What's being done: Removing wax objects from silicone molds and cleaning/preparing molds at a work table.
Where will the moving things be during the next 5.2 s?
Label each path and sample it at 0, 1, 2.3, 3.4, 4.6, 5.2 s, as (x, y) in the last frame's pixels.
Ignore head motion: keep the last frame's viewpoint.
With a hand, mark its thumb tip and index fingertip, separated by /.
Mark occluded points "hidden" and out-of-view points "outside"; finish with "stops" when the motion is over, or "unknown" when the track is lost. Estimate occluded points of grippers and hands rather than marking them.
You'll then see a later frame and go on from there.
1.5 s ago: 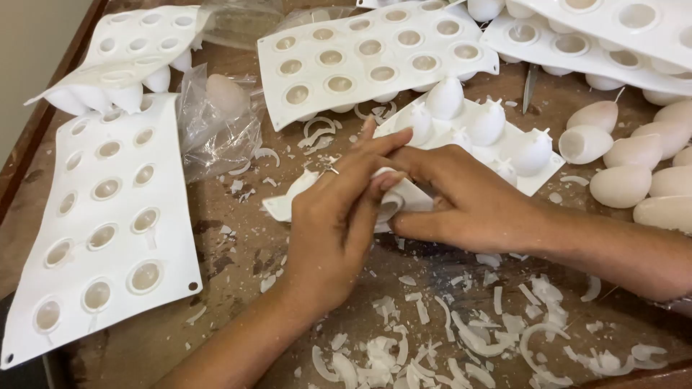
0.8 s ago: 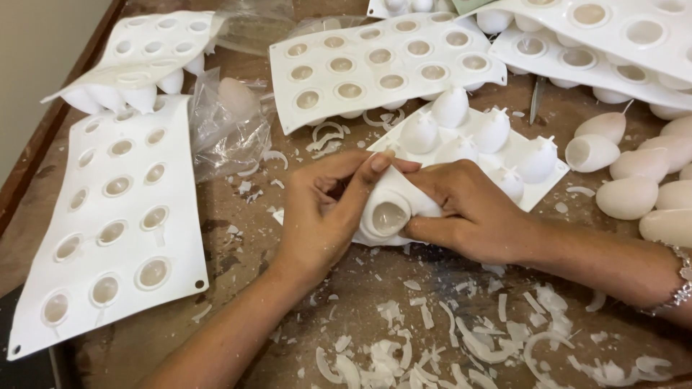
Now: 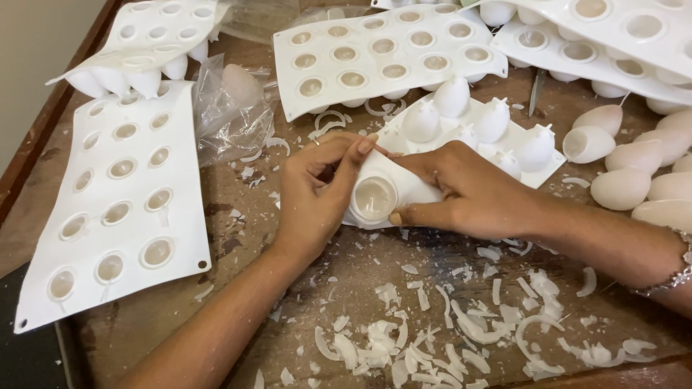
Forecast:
white silicone egg mold: (438, 157) (432, 156) (431, 152) (437, 159) (392, 192) (392, 192)
wax egg with wick: (374, 198) hidden (414, 231) (378, 240) (523, 125) (540, 107)
left hand: (369, 150)/(381, 158) (418, 210)/(409, 218) (404, 182)/(380, 215) (372, 175)/(368, 198) (303, 257)/(269, 267) unknown
right hand: (398, 220)/(384, 192) (428, 226)/(381, 205) (415, 219)/(387, 197) (371, 254)/(356, 234) (580, 132)/(547, 107) (602, 83)/(555, 74)

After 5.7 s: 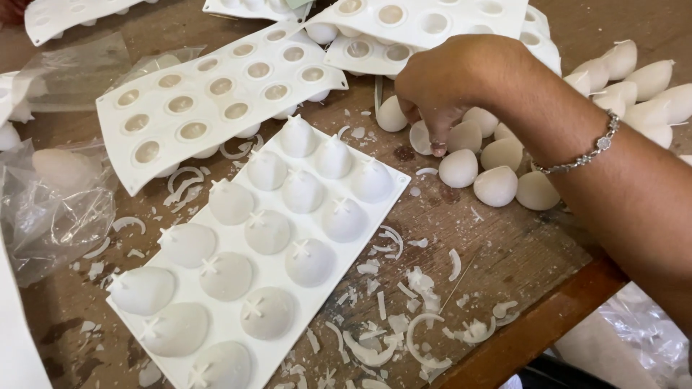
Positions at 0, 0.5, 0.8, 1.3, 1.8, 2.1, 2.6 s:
white silicone egg mold: (259, 249) (259, 249) (272, 237) (273, 233) (158, 183) (151, 221) (181, 208)
wax egg with hollow base: (426, 137) (419, 133) (409, 141) (392, 155) (370, 174) hidden hidden
right hand: (449, 141)/(421, 112) (430, 149)/(439, 119) (400, 164)/(381, 134) (388, 167)/(351, 170) unknown

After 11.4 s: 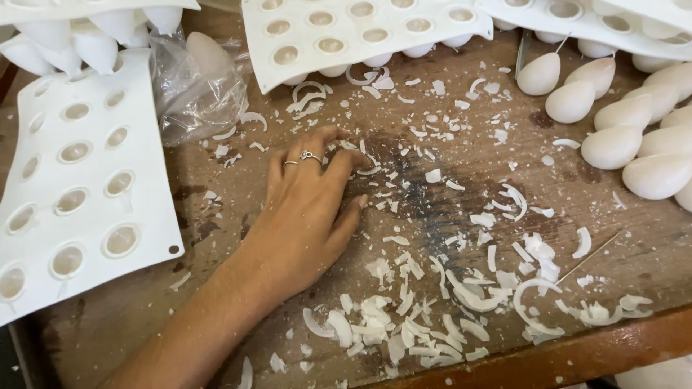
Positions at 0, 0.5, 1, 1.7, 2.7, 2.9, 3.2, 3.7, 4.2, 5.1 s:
white silicone mold filled with wax: (76, 184) (76, 184) (76, 184) (76, 184) (152, 162) (282, 205) (297, 206) (314, 232) (364, 178) (321, 205)
left hand: (361, 202)/(357, 164) (361, 205)/(358, 166) (343, 202)/(339, 152) (232, 143)/(199, 150) (93, 80)/(124, 103) (310, 183)/(297, 210) (418, 292)/(392, 293) (239, 224)/(193, 244) (276, 175)/(284, 151) (207, 129)/(207, 123)

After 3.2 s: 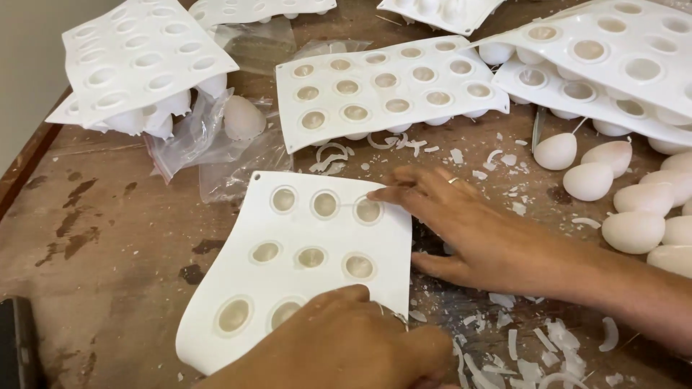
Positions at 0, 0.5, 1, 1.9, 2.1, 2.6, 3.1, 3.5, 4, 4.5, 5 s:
white silicone mold filled with wax: (308, 265) (323, 289) (375, 239) (331, 258) (328, 257) (332, 249) (343, 249) (333, 238) (367, 233) (375, 243) (368, 244)
thin metal needle: (621, 339) (621, 339) (621, 339) (621, 339) (621, 339) (621, 339) (621, 339) (615, 309) (559, 242) (485, 153) (423, 139)
left hand: (428, 370)/(401, 368) (250, 278)/(203, 295) (290, 235)/(298, 208) (227, 182)/(228, 175) (235, 194)/(232, 182) (239, 191)/(240, 178) (324, 206)/(295, 155) (474, 332)/(479, 266) (516, 275)/(513, 260) (530, 342)/(531, 304) (421, 250)/(386, 185)
right hand: (416, 263)/(384, 190) (383, 228)/(379, 201) (469, 132)/(465, 122) (538, 160)/(536, 157) (574, 222)/(558, 226) (620, 332)/(602, 307) (614, 320)/(597, 289) (627, 327)/(628, 298) (627, 281)/(624, 278) (483, 179)/(461, 168) (439, 169)/(441, 176)

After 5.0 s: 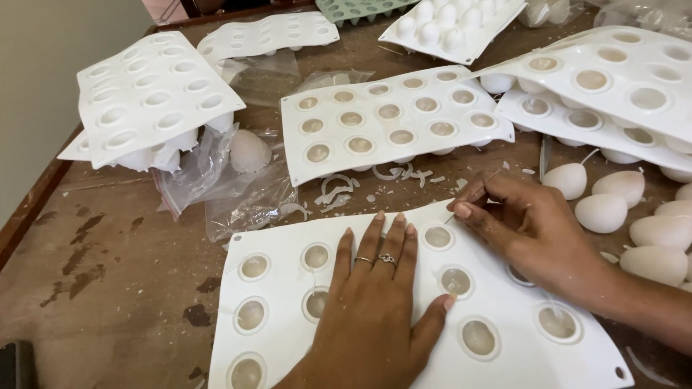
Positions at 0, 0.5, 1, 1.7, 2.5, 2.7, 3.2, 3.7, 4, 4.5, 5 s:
thin metal needle: (454, 215) (451, 221) (441, 226) (437, 221) (442, 190) (442, 191) (440, 220) (434, 221) (447, 195) (447, 196) (436, 201)
left hand: (446, 304)/(404, 233) (449, 312)/(404, 238) (448, 313)/(405, 240) (450, 311)/(408, 238) (451, 312)/(406, 239) (452, 311)/(407, 237) (445, 312)/(410, 248) (443, 314)/(410, 259) stops
right hand: (458, 214)/(460, 220) (456, 220)/(458, 215) (453, 229)/(454, 224) (439, 216)/(441, 221) (431, 209)/(428, 225) (431, 211)/(429, 224) (444, 211)/(451, 226) (438, 217)/(439, 221) (429, 213)/(435, 225) (436, 216)/(433, 228) (422, 225)/(432, 241)

